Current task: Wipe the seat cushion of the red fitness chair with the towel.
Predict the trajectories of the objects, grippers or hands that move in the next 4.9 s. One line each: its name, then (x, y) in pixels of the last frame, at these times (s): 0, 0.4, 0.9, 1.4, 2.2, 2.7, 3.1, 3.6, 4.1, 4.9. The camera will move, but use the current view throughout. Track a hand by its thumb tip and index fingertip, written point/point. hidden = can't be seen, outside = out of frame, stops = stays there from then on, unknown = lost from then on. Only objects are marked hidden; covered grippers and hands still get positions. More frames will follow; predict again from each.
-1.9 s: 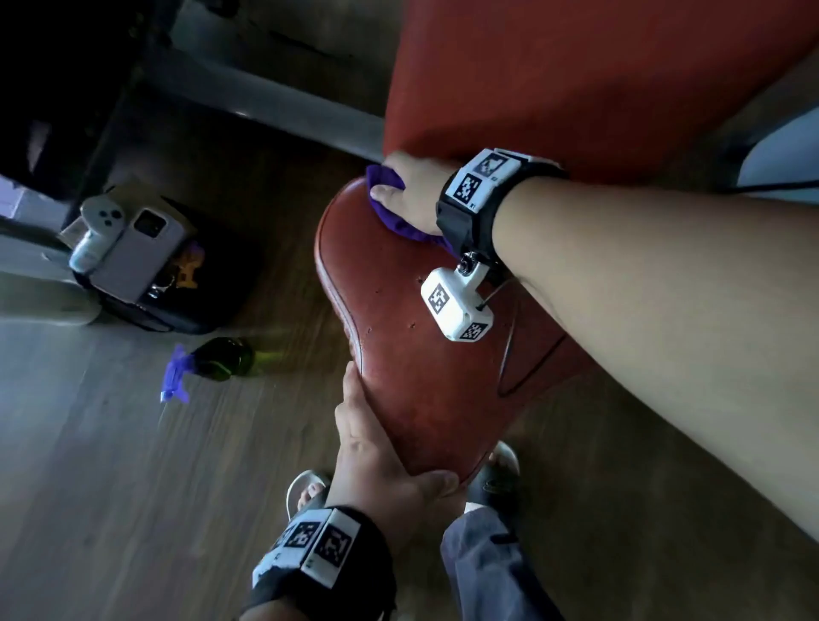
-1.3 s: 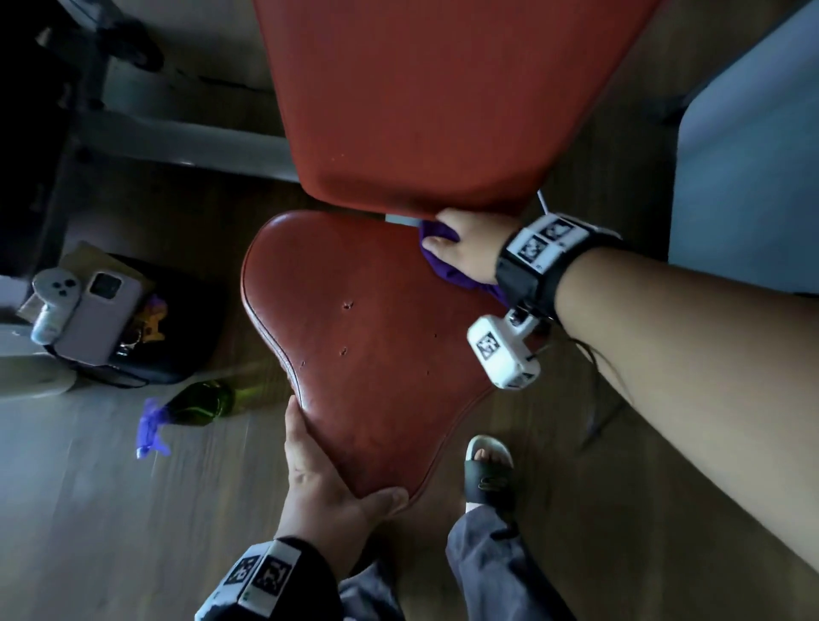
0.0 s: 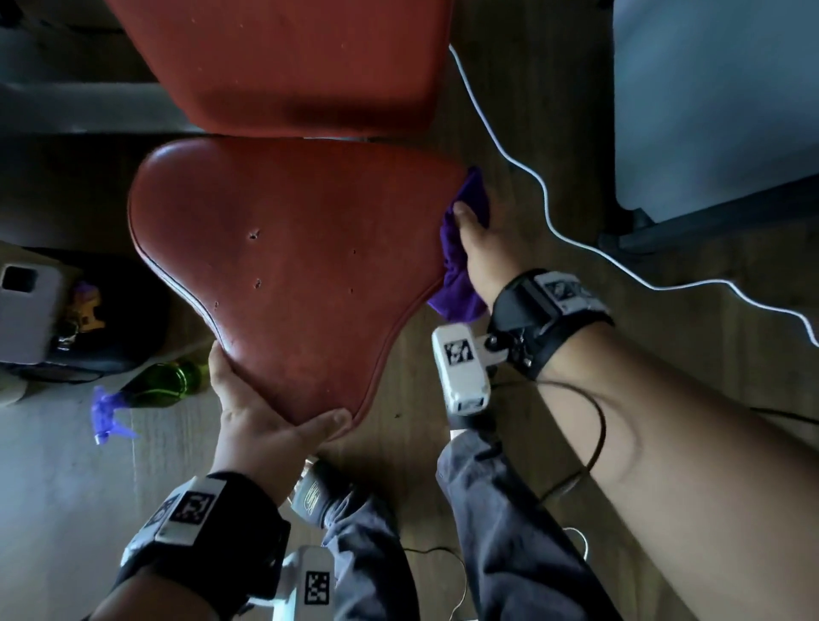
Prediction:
purple towel: (457, 256) (382, 369) (370, 416) (371, 444) (430, 319) (459, 211) (354, 334) (330, 319) (264, 334) (220, 331)
left hand: (343, 415)/(223, 333) (341, 416)/(220, 338) (344, 417)/(218, 338) (344, 416)/(218, 337) (343, 415)/(226, 333) (338, 416)/(228, 331) (349, 429)/(225, 335) (336, 438)/(300, 410) (337, 435)/(316, 419) (351, 426)/(342, 418)
right hand: (455, 198)/(476, 193) (393, 314)/(415, 322) (370, 360)/(383, 363) (363, 389)/(370, 386) (439, 254)/(447, 281) (452, 160)/(460, 164) (341, 419)/(303, 360) (307, 407)/(272, 335) (256, 409)/(218, 363) (223, 401)/(228, 371)

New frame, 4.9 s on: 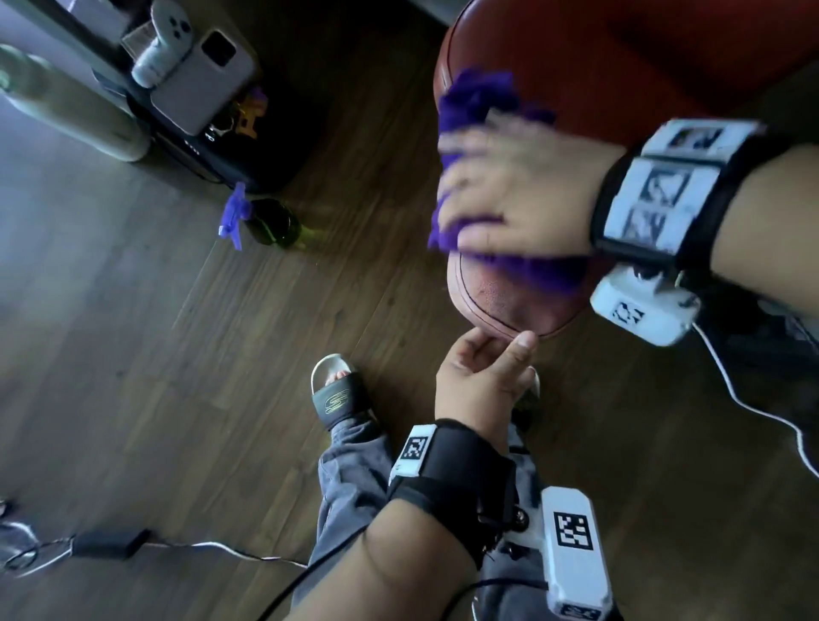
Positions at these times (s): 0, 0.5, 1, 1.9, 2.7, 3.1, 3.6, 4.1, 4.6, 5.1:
purple towel: (493, 179) (486, 166) (506, 115) (485, 32) (491, 37) (453, 61) (444, 63) (585, 67) (501, 51) (658, 133)
left hand: (530, 340)/(516, 330) (507, 335)/(506, 326) (471, 217)/(452, 201) (497, 193)/(470, 175) (497, 194)/(469, 178) (494, 197)/(468, 180) (494, 196)/(464, 188) (496, 192)/(467, 184) (492, 199)/(465, 193) (494, 197)/(463, 192)
right hand: (460, 244)/(450, 225) (470, 224)/(449, 208) (501, 186)/(461, 144) (466, 114)/(434, 77) (457, 5)/outside (464, 155)/(440, 137) (438, 158)/(440, 146) (565, 63)/(585, 12) (478, 18)/outside (637, 102)/(655, 79)

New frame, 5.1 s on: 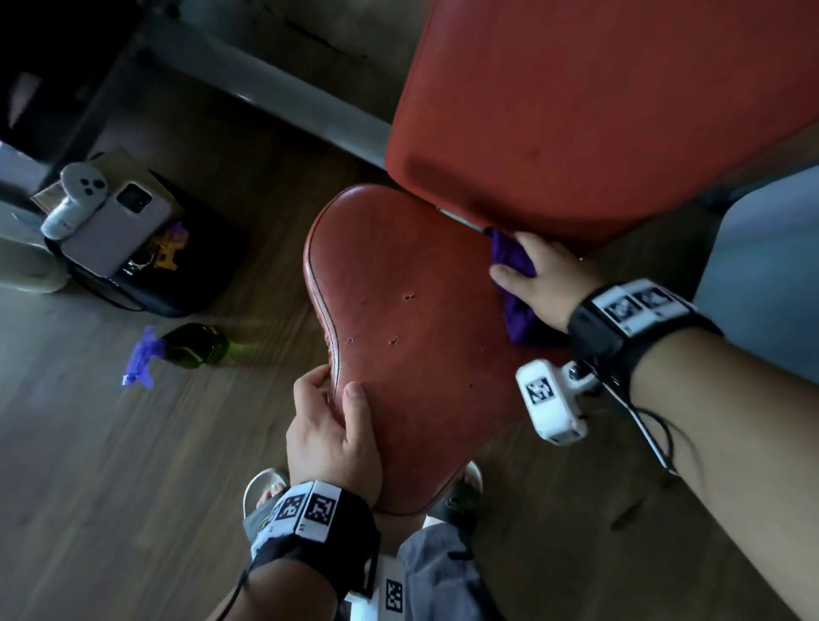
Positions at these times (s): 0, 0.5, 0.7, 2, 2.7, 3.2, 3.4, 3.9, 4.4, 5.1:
purple towel: (516, 288) (512, 282) (517, 284) (474, 383) (499, 308) (449, 334) (412, 271) (375, 285) (390, 312) (386, 228)
left hand: (351, 386)/(335, 366) (350, 386)/(335, 367) (350, 384)/(336, 368) (343, 389)/(327, 372) (341, 387)/(326, 374) (334, 391)/(333, 373) (331, 387)/(334, 375) (330, 390)/(334, 373) (337, 383)/(337, 370) (342, 391)/(336, 370)
right hand: (489, 268)/(509, 239) (491, 277)/(509, 235) (491, 258)/(502, 242) (443, 464)/(433, 400) (475, 356)/(468, 300) (418, 413)/(401, 348) (382, 330)/(364, 270) (360, 345)/(328, 301) (386, 390)/(353, 336) (386, 254)/(386, 196)

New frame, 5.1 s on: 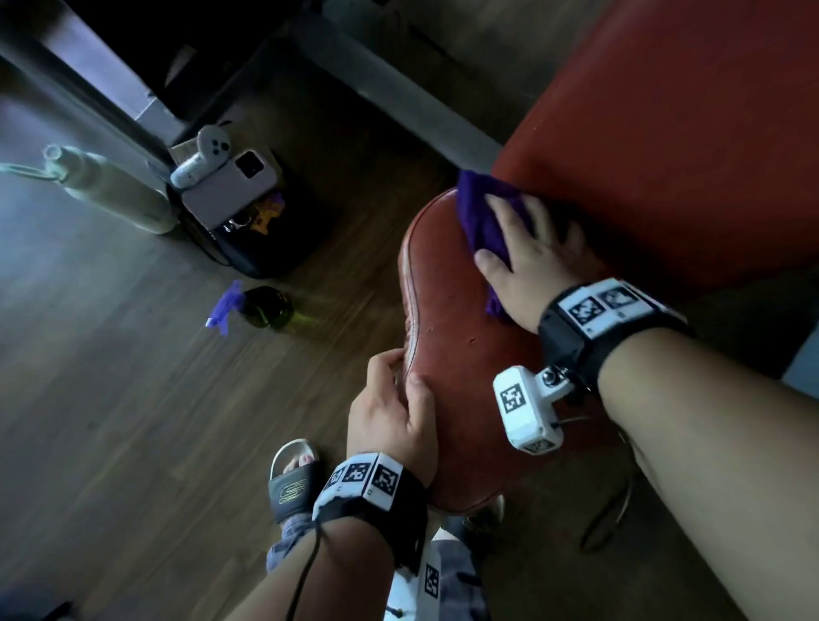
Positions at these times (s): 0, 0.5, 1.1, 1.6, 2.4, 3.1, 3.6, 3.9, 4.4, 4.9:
purple towel: (485, 230) (456, 210) (569, 279) (584, 290) (607, 445) (498, 470) (512, 415) (474, 426) (449, 437) (450, 430)
left hand: (415, 374)/(409, 355) (415, 375)/(408, 353) (415, 373)/(411, 352) (415, 374)/(407, 352) (407, 377)/(400, 355) (407, 369)/(406, 355) (401, 403)/(404, 381) (394, 443)/(404, 408) (383, 455)/(398, 417) (399, 462)/(403, 426)
right hand: (479, 255)/(492, 201) (445, 195)/(459, 179) (558, 271)/(577, 249) (578, 282)/(591, 259) (631, 411)/(646, 444) (475, 505)/(515, 453) (477, 437)/(505, 373) (444, 479)/(443, 398) (405, 500)/(419, 417) (414, 475)/(415, 403)

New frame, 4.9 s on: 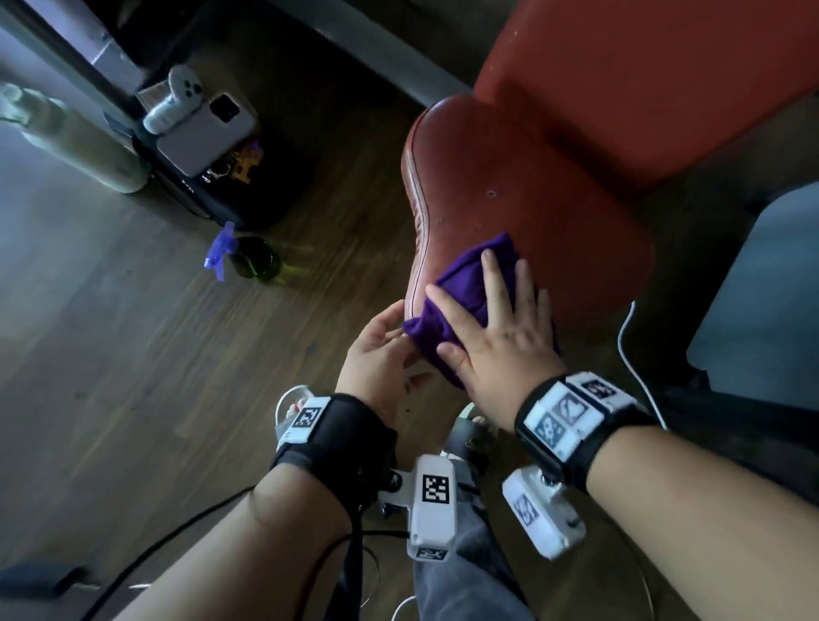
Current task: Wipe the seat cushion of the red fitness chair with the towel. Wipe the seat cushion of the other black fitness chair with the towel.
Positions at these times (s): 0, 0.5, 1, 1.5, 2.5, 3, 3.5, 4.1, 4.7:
purple towel: (467, 301) (453, 220) (427, 198) (416, 229) (453, 134) (517, 338) hidden hidden hidden
left hand: (425, 336)/(425, 304) (437, 347)/(417, 306) (441, 352)/(425, 336) (445, 352)/(424, 338) (446, 355)/(423, 340) (436, 357)/(415, 352) unknown
right hand: (439, 343)/(434, 284) (434, 243)/(427, 196) (420, 228)/(401, 215) (413, 270)/(389, 254) (442, 167)/(443, 119) (513, 377)/(503, 318) unknown

